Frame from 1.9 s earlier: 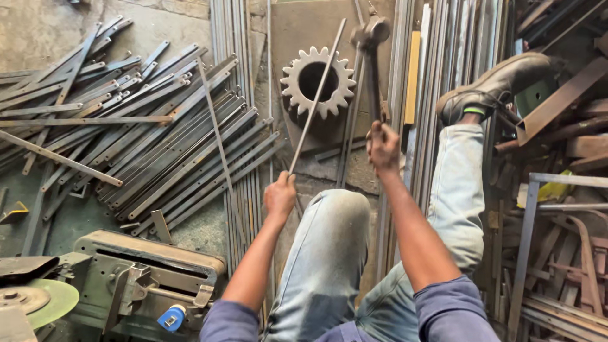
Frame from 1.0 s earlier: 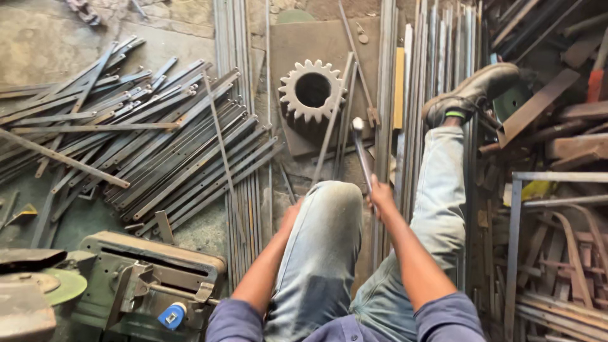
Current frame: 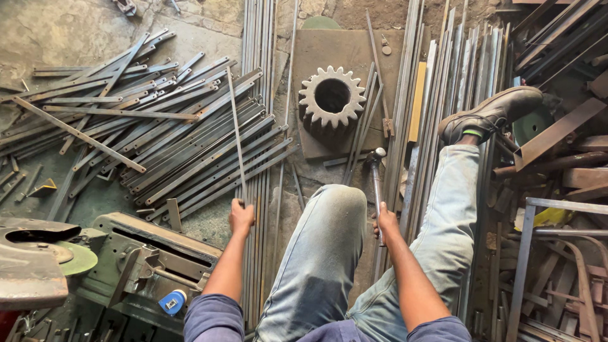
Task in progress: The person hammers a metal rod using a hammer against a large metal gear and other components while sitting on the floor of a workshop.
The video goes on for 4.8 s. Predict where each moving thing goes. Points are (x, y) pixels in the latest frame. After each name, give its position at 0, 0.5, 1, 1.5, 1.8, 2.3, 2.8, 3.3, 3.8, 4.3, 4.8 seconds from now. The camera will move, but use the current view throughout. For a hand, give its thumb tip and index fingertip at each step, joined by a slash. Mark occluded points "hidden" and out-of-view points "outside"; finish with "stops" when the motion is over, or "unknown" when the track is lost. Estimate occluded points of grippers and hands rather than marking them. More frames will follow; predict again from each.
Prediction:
ball-peen hammer: (377, 190) (377, 190) (376, 192) (376, 191) (375, 189) (418, 123) (384, 93) (410, 73) (381, 132) (376, 193) (383, 170)
thin metal rod: (237, 141) (304, 97) (358, 82) (365, 70) (365, 71) (335, 108) (332, 129) (319, 146) (313, 150) (360, 24) (322, 132)
left hand: (252, 200)/(244, 197) (306, 143)/(305, 141) (357, 110)/(369, 107) (362, 89)/(380, 103) (364, 85)/(380, 100) (316, 163)/(319, 172) (298, 199)/(297, 206) (279, 216)/(279, 220) (281, 211)/(278, 226) (329, 103)/(309, 83) (296, 180)/(296, 190)
right hand: (383, 196)/(371, 214) (382, 197)/(370, 215) (381, 198)/(369, 216) (381, 201)/(369, 217) (381, 200)/(369, 216) (403, 168)/(390, 171) (384, 123)/(379, 138) (407, 98)/(396, 115) (373, 146)/(375, 164) (370, 200)/(367, 217) (380, 194)/(376, 209)

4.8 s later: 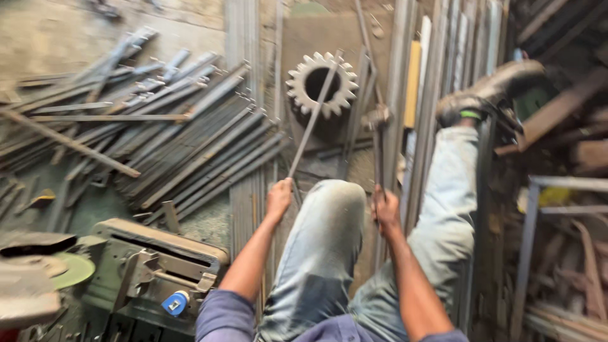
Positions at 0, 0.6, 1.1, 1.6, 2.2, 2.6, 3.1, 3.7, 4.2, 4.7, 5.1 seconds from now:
ball-peen hammer: (378, 157) (351, 81) (355, 67) (433, 146) (513, 198) (476, 141) (414, 160) (368, 231) stops
thin metal rod: (313, 122) (308, 135) (308, 132) (277, 140) (306, 119) (324, 131) (287, 120) (311, 106) (347, 88) (369, 69) (369, 68)
left hand: (290, 173)/(291, 183) (282, 195)/(280, 206) (279, 192)/(285, 207) (272, 188)/(281, 195) (302, 142)/(310, 145) (323, 148)/(328, 150) (294, 149)/(297, 156) (305, 163)/(300, 173) (342, 103)/(352, 105) (367, 89)/(382, 101) (366, 84)/(384, 98)
right hand: (376, 182)/(373, 197) (351, 94)/(352, 112) (356, 83)/(357, 95) (426, 178)/(407, 178) (533, 238)/(498, 200) (494, 142)/(469, 182) (417, 151)/(411, 172) (353, 203)/(355, 213) (354, 210)/(352, 213) stops

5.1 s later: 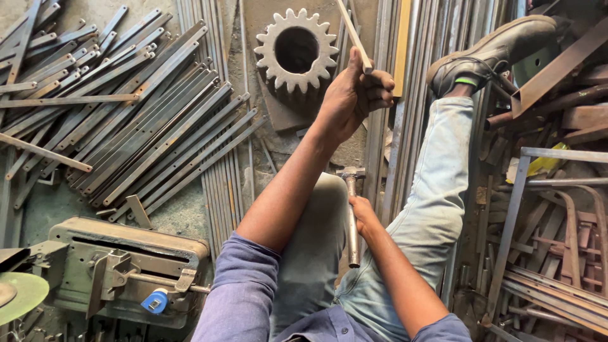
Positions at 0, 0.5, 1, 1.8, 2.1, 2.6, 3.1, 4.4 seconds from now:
ball-peen hammer: (352, 214) (370, 106) (363, 81) (356, 159) (360, 150) (337, 65) (334, 65) (361, 157)
thin metal rod: (352, 30) (308, 66) (307, 73) (321, 31) (306, 57) (299, 76) (290, 103) (289, 75)
left hand: (349, 52)/(370, 69) (298, 117)/(301, 131) (293, 141)/(296, 155) (324, 58)/(346, 64) (308, 68)/(323, 79) (276, 147)/(280, 159) (265, 181)/(269, 191) (282, 129)/(291, 138)
right hand: (341, 190)/(336, 193) (365, 120)/(364, 111) (352, 100)/(356, 107) (353, 171)/(358, 176) (359, 162)/(355, 170) (338, 88)/(344, 76) (339, 80)/(348, 70) (360, 169)/(361, 172)

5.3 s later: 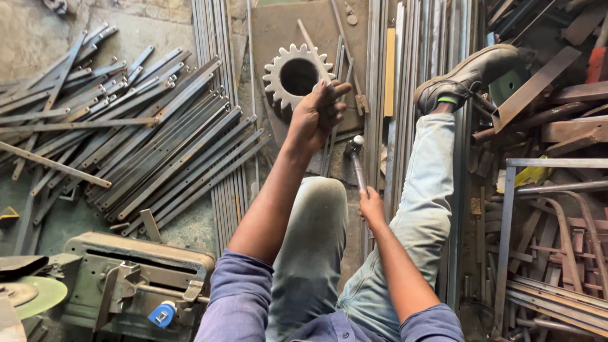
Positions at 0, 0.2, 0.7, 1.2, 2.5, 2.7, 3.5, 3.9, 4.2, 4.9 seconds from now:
ball-peen hammer: (359, 174) (359, 174) (359, 174) (359, 160) (346, 138) (346, 136) (345, 79) (318, 100) (325, 128) (363, 180)
thin metal rod: (314, 55) (315, 53) (315, 51) (309, 64) (318, 59) (321, 51) (303, 95) (294, 123) (293, 118) (292, 117)
left hand: (320, 82)/(337, 82) (319, 80)/(336, 88) (318, 68)/(335, 86) (303, 130)/(306, 142) (322, 97)/(334, 106) (325, 79)/(341, 86) (286, 160)/(295, 175) (270, 190)/(275, 204) (267, 187)/(272, 200) (270, 181)/(274, 197)
right hand: (359, 185)/(357, 186) (359, 186)/(358, 186) (359, 186)/(359, 186) (362, 174)/(359, 172) (341, 137)/(349, 130) (342, 138)/(349, 130) (348, 111)/(348, 108) (323, 121)/(330, 119) (330, 147)/(332, 148) (362, 178)/(356, 186)

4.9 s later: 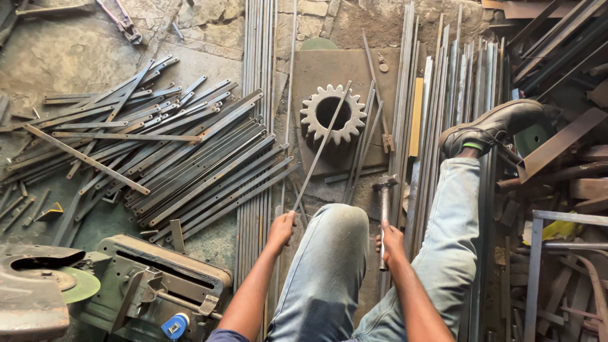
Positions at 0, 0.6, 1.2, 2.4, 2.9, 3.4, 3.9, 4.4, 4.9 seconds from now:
ball-peen hammer: (385, 217) (383, 214) (383, 218) (366, 127) (364, 117) (379, 214) stops
thin metal rod: (321, 149) (345, 118) (371, 114) (335, 147) (321, 168) (333, 142) (373, 129) hidden hidden
bunch of thin metal rods: (363, 143) (363, 143) (363, 143) (363, 143) (363, 143) (363, 143) (363, 143) (366, 162) (370, 150)
left hand: (294, 207)/(296, 223) (328, 156)/(333, 162) (369, 138)/(385, 143) (315, 207)/(318, 217) (291, 237)/(295, 251) (306, 195)/(303, 208) (358, 181)/(354, 183) (349, 221)/(336, 212) (356, 218)/(341, 204)
right hand: (383, 214)/(376, 221) (378, 214)/(376, 224) (378, 217)/(375, 226) (374, 143)/(373, 151) (368, 125)/(369, 127) (371, 215)/(370, 223) (362, 222)/(384, 212) (361, 222)/(378, 211) (366, 240)/(371, 228)

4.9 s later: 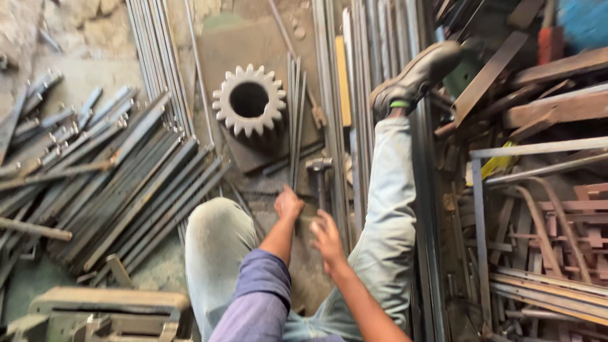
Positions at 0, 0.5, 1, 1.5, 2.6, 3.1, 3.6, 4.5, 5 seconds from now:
bunch of thin metal rods: (295, 128) (293, 148) (325, 137) (416, 151) (288, 155) (301, 168) (332, 175) (428, 210) (301, 158)
blue tape measure: outside outside outside outside outside outside outside (236, 310) (280, 273)
left hand: (305, 198)/(288, 188) (308, 184)/(295, 182) (317, 199)/(309, 177) (363, 231)/(353, 209) (296, 195)/(285, 195) (301, 181)/(297, 175) (140, 328)/(101, 335) (268, 332)/(266, 290) (308, 287)/(298, 262)
right hand: (312, 222)/(317, 207) (319, 227)/(318, 215) (339, 212)/(341, 192) (473, 132)/(436, 101) (289, 164)/(286, 169) (316, 113)/(295, 125) (411, 129)/(362, 139) (331, 289)/(304, 274) (354, 252)/(340, 230)

